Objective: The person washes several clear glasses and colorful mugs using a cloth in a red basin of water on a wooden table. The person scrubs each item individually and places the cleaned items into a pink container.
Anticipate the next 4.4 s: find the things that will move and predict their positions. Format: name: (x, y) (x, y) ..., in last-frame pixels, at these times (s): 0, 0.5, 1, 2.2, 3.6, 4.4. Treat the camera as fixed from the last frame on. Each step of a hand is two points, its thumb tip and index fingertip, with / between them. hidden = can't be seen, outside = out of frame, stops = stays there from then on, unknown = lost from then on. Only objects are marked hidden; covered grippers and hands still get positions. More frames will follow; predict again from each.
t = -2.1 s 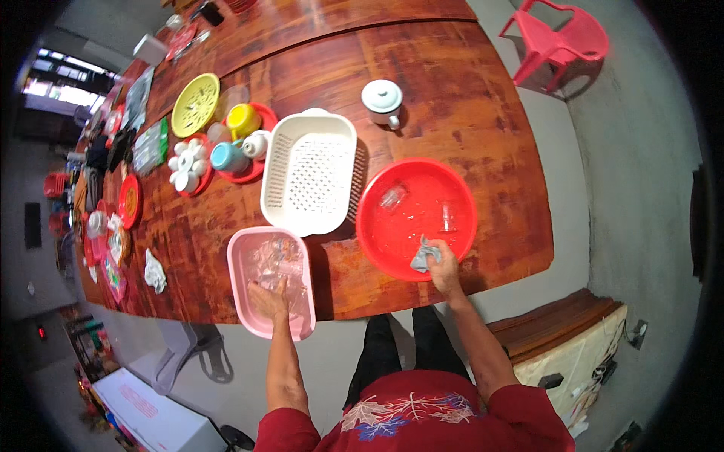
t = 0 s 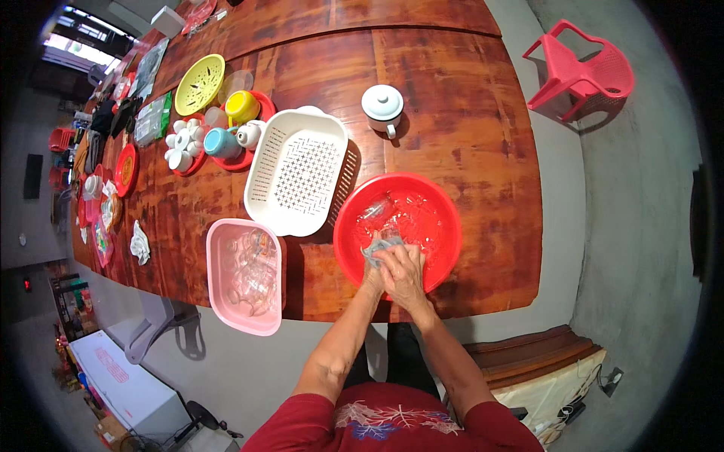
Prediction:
gray cloth: (381, 245) (420, 232) (395, 241) (401, 236) (421, 234) (414, 232)
clear glass: hidden (384, 252) (386, 249) (391, 251) (368, 246) (400, 251)
left hand: (379, 237)/(392, 237) (373, 236)/(379, 235) (369, 231)/(392, 238) (380, 230)/(388, 230) (359, 230)/(354, 226) (402, 247)/(398, 228)
right hand: (390, 265)/(385, 254) (417, 245)/(416, 231) (396, 252)/(394, 237) (410, 246)/(410, 232) (415, 249)/(415, 236) (417, 233)/(408, 226)

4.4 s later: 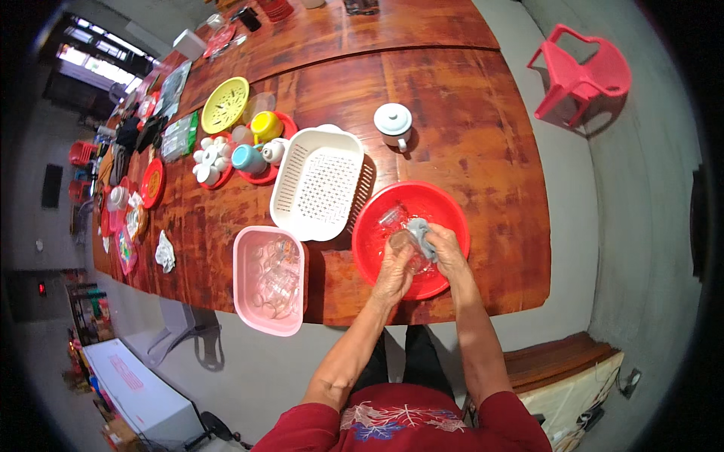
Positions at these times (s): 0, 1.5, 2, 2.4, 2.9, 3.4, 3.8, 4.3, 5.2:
gray cloth: (421, 235) (422, 267) (416, 266) (414, 264) (433, 239) (413, 245) (384, 232) (396, 244) (377, 263)
clear glass: (407, 251) (287, 258) (286, 254) (286, 256) hidden hidden hidden hidden hidden
clear glass: (393, 217) (393, 217) (393, 217) (393, 217) (394, 214) (394, 226) hidden hidden (389, 242)
left hand: (409, 246)/(406, 231) (299, 264)/(282, 253) (301, 271)/(288, 262) (296, 275)/(287, 264) (386, 227)/(385, 209) (400, 237)/(388, 215) (399, 255)/(389, 238) (400, 259)/(388, 235) (376, 243)/(391, 240)
right hand: (424, 236)/(415, 230) (426, 268)/(425, 262) (421, 269)/(420, 265) (417, 266)/(417, 262) (430, 250)/(436, 237) (413, 251)/(413, 243) (393, 240)/(395, 234) (401, 255)/(400, 246) (387, 273)/(382, 250)

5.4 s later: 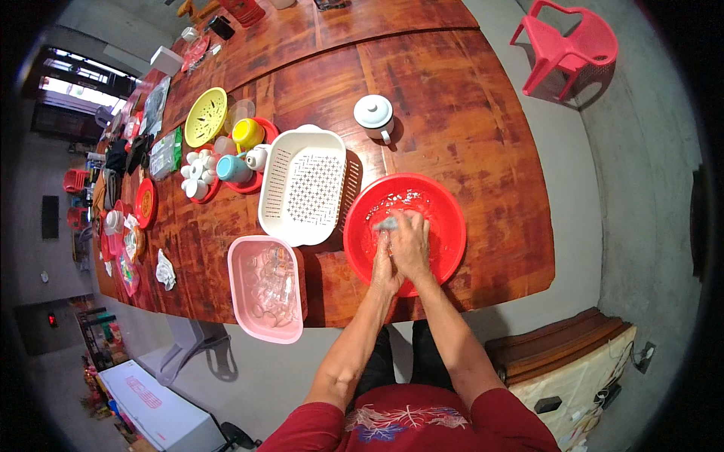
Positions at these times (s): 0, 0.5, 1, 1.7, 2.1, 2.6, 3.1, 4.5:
gray cloth: (387, 224) (411, 250) (400, 221) (396, 255) (397, 241) (425, 227) (375, 236) (404, 236)
clear glass: (382, 240) (383, 242) (395, 253) (388, 248) (386, 237) (379, 245) hidden (403, 252)
left hand: (380, 231)/(402, 228) (371, 231)/(381, 231) (380, 234)/(400, 234) (370, 233)/(382, 230) (377, 227)/(384, 220) (366, 229)/(375, 230) (368, 235)/(389, 234) (391, 235)/(407, 235)
right hand: (392, 233)/(392, 212) (414, 256)/(412, 242) (406, 230)/(402, 216) (404, 266)/(400, 257) (394, 248)/(391, 239) (425, 244)/(425, 233) (385, 242)/(390, 235) (413, 235)/(414, 227)

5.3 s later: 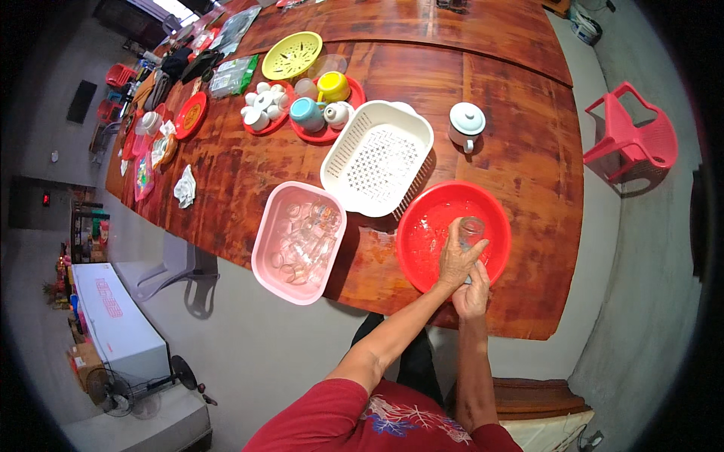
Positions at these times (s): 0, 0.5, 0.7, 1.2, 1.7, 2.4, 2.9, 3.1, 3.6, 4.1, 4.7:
gray cloth: (467, 278) (455, 270) (448, 272) (444, 270) stops
clear glass: (469, 233) (378, 224) (320, 219) (318, 219) (321, 218) hidden hidden hidden hidden hidden hidden
pink plastic container: (299, 242) (299, 242) (299, 242) (299, 242) (299, 242) (306, 243) (310, 246) (318, 244) (317, 246) (337, 237) (367, 215)
white perforated basket: (377, 158) (377, 158) (377, 158) (377, 158) (377, 158) (377, 158) (377, 158) (383, 159) (394, 136) (395, 123) (405, 101)
left hand: (483, 240)/(467, 219) (396, 230)/(369, 212) (333, 214)/(306, 207) (329, 216)/(305, 211) (332, 217)/(312, 210) (281, 286)/(277, 284) (297, 294)/(301, 286) (304, 290)/(306, 282) (304, 294)/(305, 285) (317, 286)/(318, 275) (344, 264)/(346, 255)
right hand: (472, 261)/(469, 248) (457, 273)/(453, 268) (452, 275)/(451, 268) (448, 275)/(450, 267) (448, 273)/(451, 265) (440, 270)/(450, 259) (380, 231)/(382, 236) (396, 211)/(390, 213) (410, 188)/(407, 182) (413, 171)/(411, 169) (422, 161)/(420, 158)

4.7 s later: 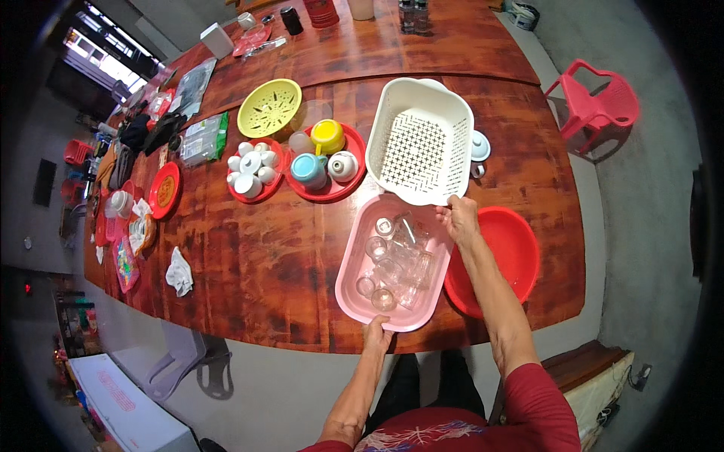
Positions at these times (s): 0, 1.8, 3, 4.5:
pink plastic container: (395, 262) (398, 235) (407, 228) (408, 235)
white perforated basket: (420, 141) (551, 196) stops
red round basin: (494, 261) (484, 266) (431, 340) (319, 288)
left hand: (388, 317)/(384, 307) (405, 297)/(406, 291) (389, 363)/(385, 354) (281, 314)/(278, 299)
right hand: (448, 198)/(443, 195) (523, 274)/(522, 270) (453, 371)/(458, 355) (391, 284)/(390, 275)

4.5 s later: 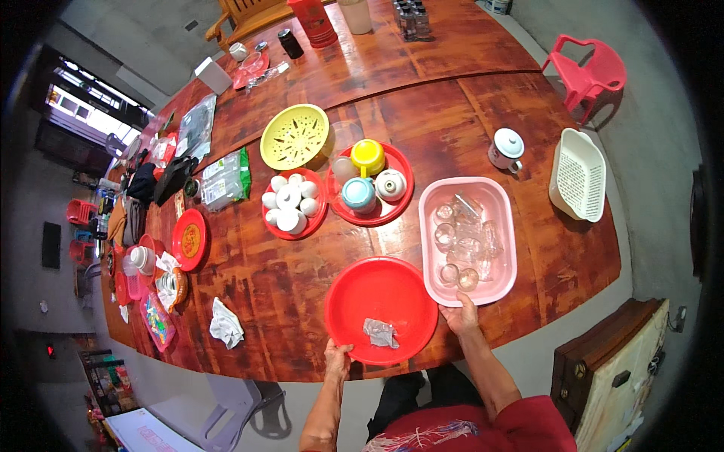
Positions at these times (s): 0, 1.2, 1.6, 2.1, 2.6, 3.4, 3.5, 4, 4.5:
pink plastic container: (467, 241) (491, 219) stops
red round basin: (381, 311) (390, 310) (407, 314) (438, 324) (442, 318) (427, 315) stops
red round tray: (370, 183) (370, 183) (369, 189) (359, 232) (340, 281) (330, 311) stops
yellow mug: (366, 157) (366, 157) (366, 157) (366, 157) (366, 157) (345, 287) (344, 286) (340, 286) (432, 311)
frosted translucent cup: (344, 169) (344, 169) (344, 169) (344, 169) (344, 169) (344, 169) (344, 169) (309, 299) (336, 304)
left hand: (351, 345)/(343, 331) (354, 214)/(350, 218) (355, 223)/(347, 219) (343, 265)/(336, 264) (323, 311)/(319, 306) (287, 325)/(275, 316) (303, 317)/(288, 300) (309, 309)/(298, 289) (323, 317)/(330, 300)
right hand: (458, 291)/(453, 283) (434, 304)/(445, 292) (450, 311)/(453, 301) (477, 313)/(478, 303) (481, 310)/(483, 300) (334, 302)/(317, 287) (331, 300)/(317, 287) (333, 308)/(318, 283) (438, 325)/(442, 301)

